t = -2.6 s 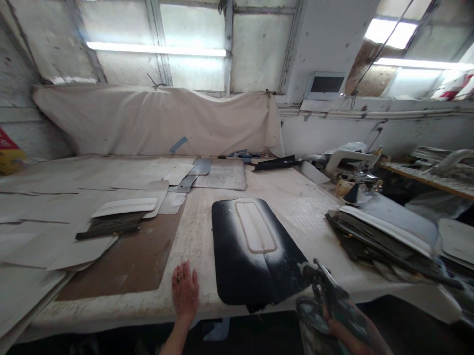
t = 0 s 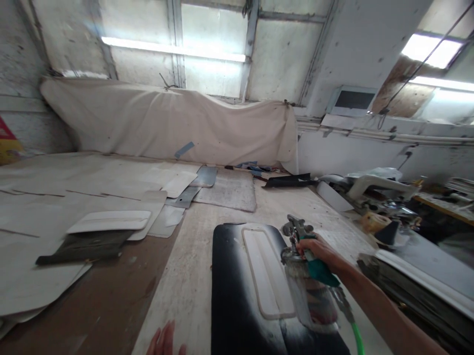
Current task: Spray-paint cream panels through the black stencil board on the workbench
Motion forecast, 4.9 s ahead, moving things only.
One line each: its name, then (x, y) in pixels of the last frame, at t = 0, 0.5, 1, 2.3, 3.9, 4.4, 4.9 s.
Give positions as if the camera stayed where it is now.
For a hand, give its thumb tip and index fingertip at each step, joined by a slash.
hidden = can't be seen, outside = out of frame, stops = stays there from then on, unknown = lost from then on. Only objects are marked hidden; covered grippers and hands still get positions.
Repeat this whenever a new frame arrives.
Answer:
metal spray gun with green hose: (307, 271) (287, 263) (280, 269) outside hidden hidden (146, 277)
right hand: (299, 246)/(299, 248) (276, 238)/(276, 240) (269, 247)/(269, 248) outside unknown

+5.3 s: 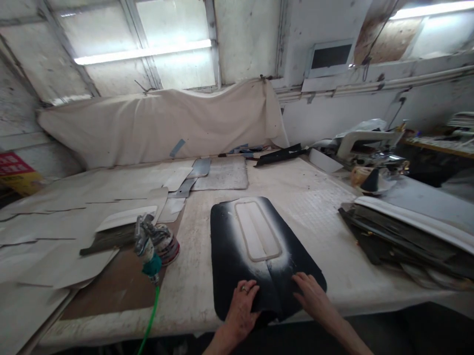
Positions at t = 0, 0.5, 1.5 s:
cream panel with black fabric: (256, 242) (223, 225) (235, 223)
left hand: (262, 316)/(262, 290) (207, 229)/(209, 231) (203, 209)/(206, 207)
right hand: (301, 294)/(291, 280) (303, 289)/(293, 271) (242, 214)/(239, 211)

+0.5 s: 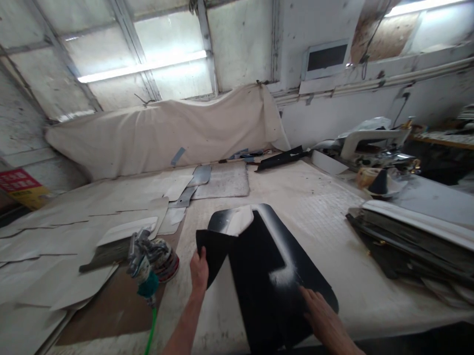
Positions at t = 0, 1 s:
cream panel with black fabric: (224, 237) (237, 234)
left hand: (204, 246)/(207, 247) (199, 225)/(202, 222)
right hand: (312, 313)/(300, 290) (241, 228)/(239, 223)

